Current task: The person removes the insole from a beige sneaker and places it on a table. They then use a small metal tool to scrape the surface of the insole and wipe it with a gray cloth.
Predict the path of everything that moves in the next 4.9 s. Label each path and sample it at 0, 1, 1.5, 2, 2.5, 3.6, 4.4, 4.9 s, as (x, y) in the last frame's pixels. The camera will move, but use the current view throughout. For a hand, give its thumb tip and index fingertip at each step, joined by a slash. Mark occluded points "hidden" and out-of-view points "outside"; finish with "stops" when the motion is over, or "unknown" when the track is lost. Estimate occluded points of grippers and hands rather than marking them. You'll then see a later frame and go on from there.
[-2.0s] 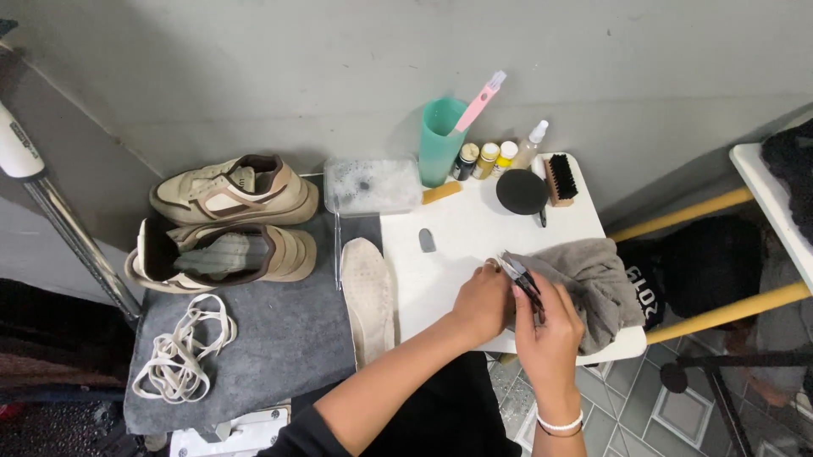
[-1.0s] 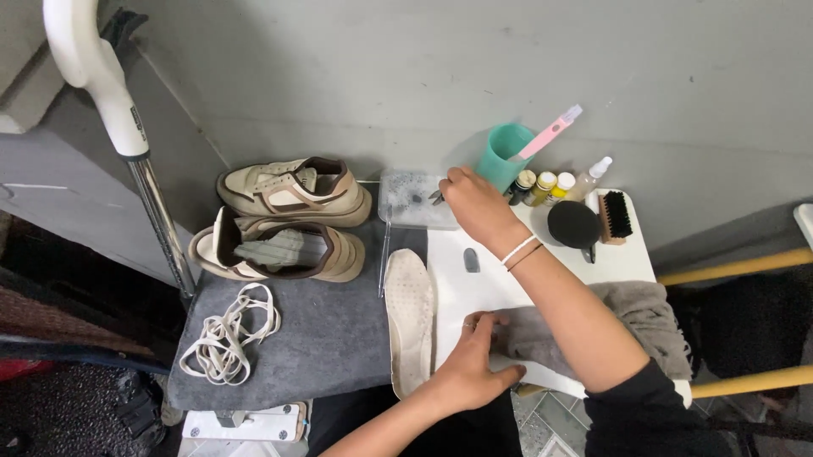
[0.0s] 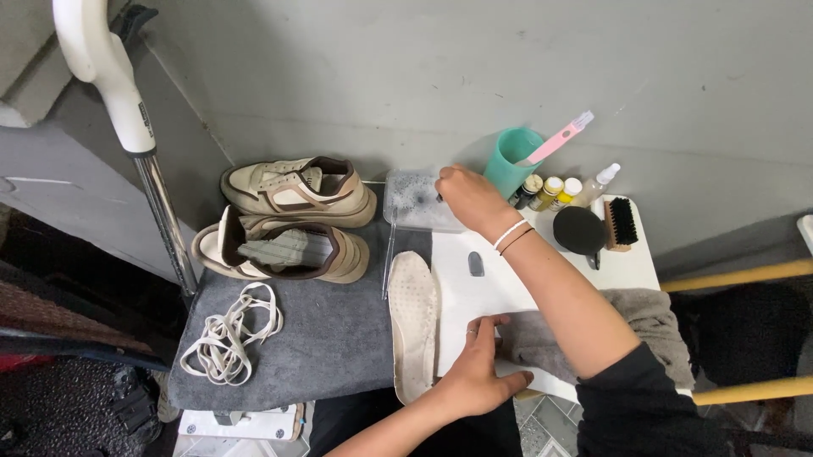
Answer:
small black-handled metal snips: (440, 198) (429, 195) (428, 199) (451, 194) (485, 201) (550, 351) stops
crumpled gray cloth: (631, 330) (629, 331) (631, 335) (627, 341) (640, 345) (639, 340) (628, 336) (623, 334)
left hand: (529, 377)/(508, 323) (528, 376)/(508, 324) (529, 375)/(508, 326) (520, 329)/(499, 318) (550, 382)/(549, 369) (534, 330)/(533, 334) (529, 324)/(530, 320) (528, 318)/(526, 317)
right hand: (471, 191)/(453, 200) (450, 194)/(434, 199) (449, 197)/(434, 203) (464, 198)/(455, 186) (491, 212)/(483, 195) (540, 354)/(547, 339) (542, 356)/(546, 348) (543, 361)/(544, 356)

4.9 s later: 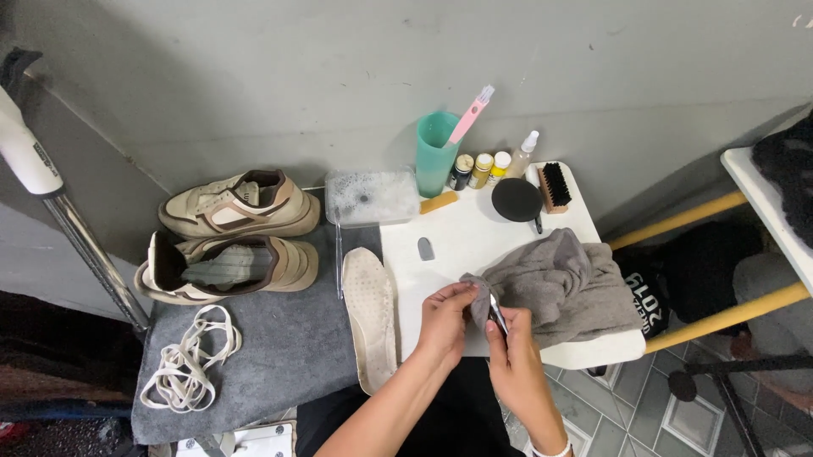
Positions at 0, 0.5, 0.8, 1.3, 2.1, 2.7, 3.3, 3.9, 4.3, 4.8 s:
small black-handled metal snips: (499, 317) (527, 315) (504, 316) (504, 325) (520, 338) (531, 322) (510, 330) stops
left hand: (477, 289)/(474, 288) (475, 277)/(480, 276) (476, 289)/(480, 285) (482, 312)/(492, 302) (493, 333)/(497, 339) (466, 303)/(482, 305) (482, 329)/(476, 339) (479, 331)/(467, 338) (473, 323)/(475, 332) (480, 328)/(475, 335)
right hand: (492, 326)/(495, 321) (524, 333)/(527, 324) (521, 322)/(508, 312) (515, 325)/(512, 327) (535, 338)/(533, 342) (551, 326)/(544, 326) (524, 327)/(521, 332) (518, 328)/(517, 337) (530, 326)/(528, 335) (526, 327)/(525, 338)

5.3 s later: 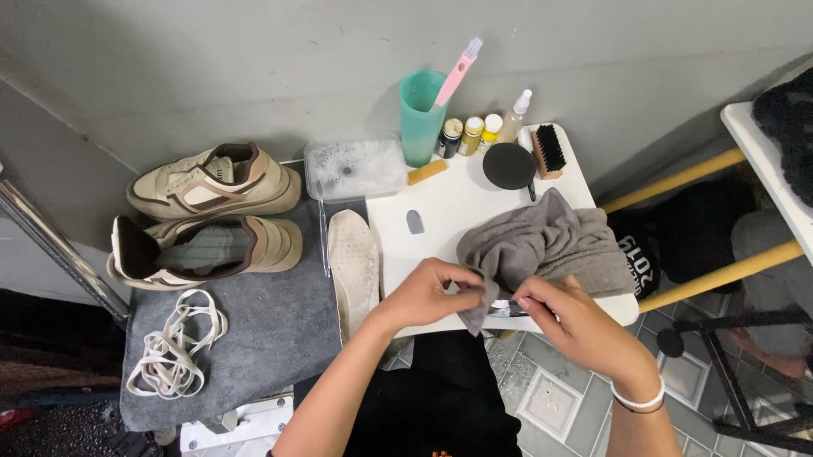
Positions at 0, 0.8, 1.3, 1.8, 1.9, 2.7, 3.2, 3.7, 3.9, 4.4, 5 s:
small black-handled metal snips: (511, 308) (506, 311) (510, 312) (546, 278) (527, 265) (501, 280) (500, 283) (502, 284) (501, 286) (511, 274) (455, 271)
left hand: (481, 298)/(488, 300) (471, 314)/(471, 316) (488, 311)/(496, 315) (458, 281)/(459, 291) (471, 277)/(474, 279) (479, 283)/(491, 273) (480, 288)/(493, 281) (483, 280)/(493, 268) (478, 270)/(483, 277) (461, 267)/(474, 270) (460, 270)/(462, 286)
right hand: (524, 303)/(522, 315) (523, 310)/(521, 322) (518, 306)/(518, 320) (557, 291)/(545, 273) (540, 287)/(529, 269) (499, 299)/(497, 285) (495, 296)/(489, 285) (495, 293)/(492, 281) (494, 292)/(490, 282) (505, 291)/(504, 287) (458, 298)/(470, 277)

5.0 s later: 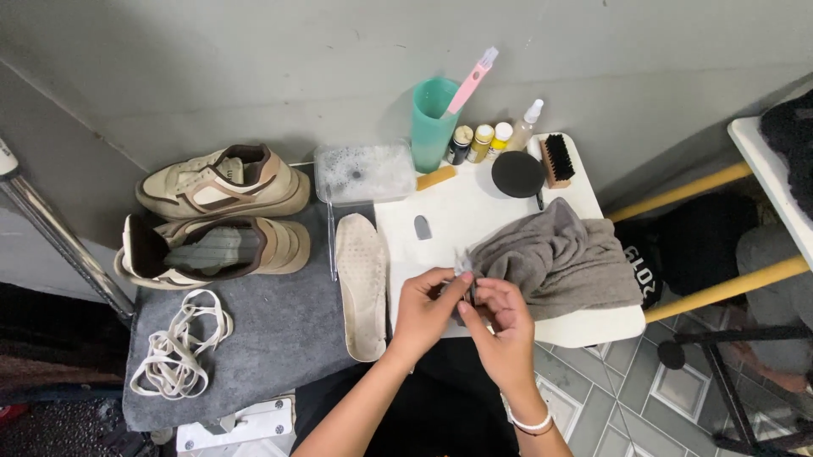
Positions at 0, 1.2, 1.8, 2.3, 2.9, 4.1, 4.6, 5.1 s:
small black-handled metal snips: (465, 277) (399, 276) (455, 284) (452, 298) (453, 294) stops
left hand: (470, 276)/(472, 292) (400, 287)/(401, 286) (464, 293)/(455, 298) (464, 300)/(452, 307) (465, 294)/(456, 303) stops
right hand: (467, 304)/(479, 283) (462, 254)/(476, 255) (495, 282)/(482, 283) (474, 275)/(470, 289) (500, 274)/(496, 272) (479, 283)/(474, 279) stops

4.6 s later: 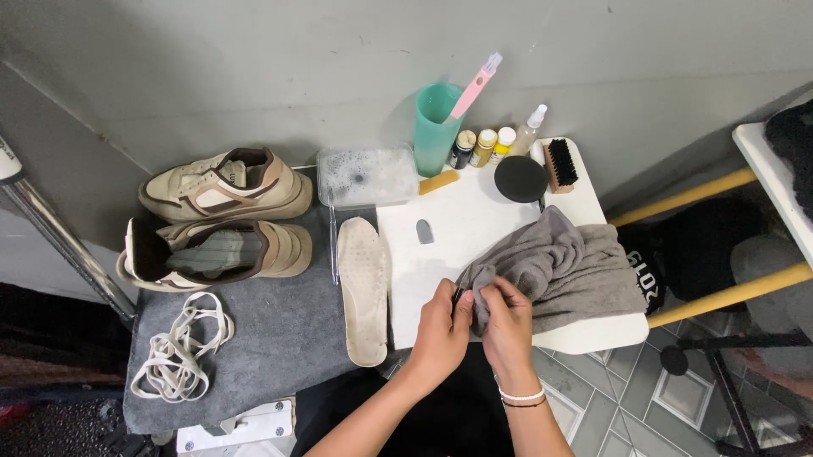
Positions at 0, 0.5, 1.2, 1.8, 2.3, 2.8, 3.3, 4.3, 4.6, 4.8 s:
left hand: (469, 294)/(458, 311) (468, 294)/(455, 312) (469, 294)/(455, 312) (457, 290)/(460, 308) (463, 293)/(465, 308) (454, 284)/(459, 284) (465, 291)/(472, 302) (455, 299)/(463, 301) stops
right hand: (483, 285)/(478, 286) (483, 288)/(480, 283) (484, 282)/(488, 299) (505, 266)/(498, 264) (475, 283)/(469, 286) (497, 287)/(488, 284) (483, 284)/(477, 284) (470, 288)/(478, 269) (472, 285)/(490, 256) (481, 281)/(497, 270)

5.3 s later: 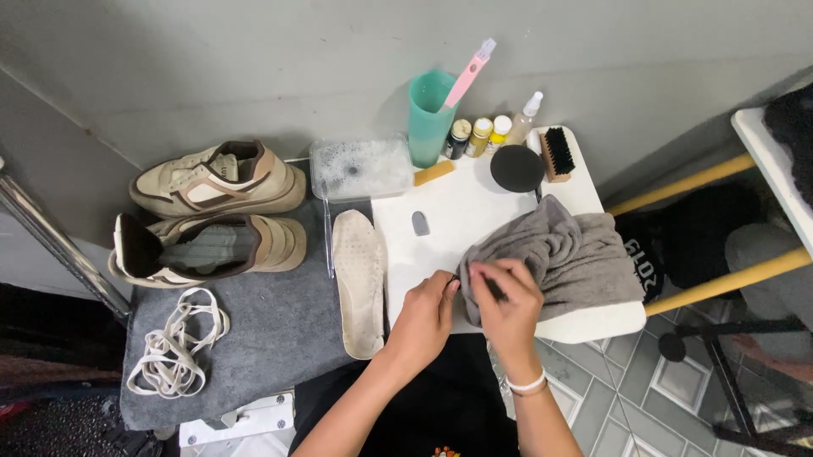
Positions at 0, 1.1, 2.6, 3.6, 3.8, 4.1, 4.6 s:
small black-handled metal snips: (453, 281) (446, 282) (448, 269) (445, 275) (449, 260) (448, 274) (440, 277)
left hand: (451, 284)/(458, 292) (449, 282)/(443, 300) (446, 278)/(450, 291) (446, 278)/(453, 283) (438, 265)/(448, 254) (439, 275)/(447, 251) (453, 287)/(444, 273)
right hand: (477, 265)/(473, 262) (466, 271)/(464, 264) (463, 261)/(458, 259) (469, 263)/(464, 264) (487, 265)/(480, 263) (471, 263)/(463, 263) (507, 263)/(501, 260)

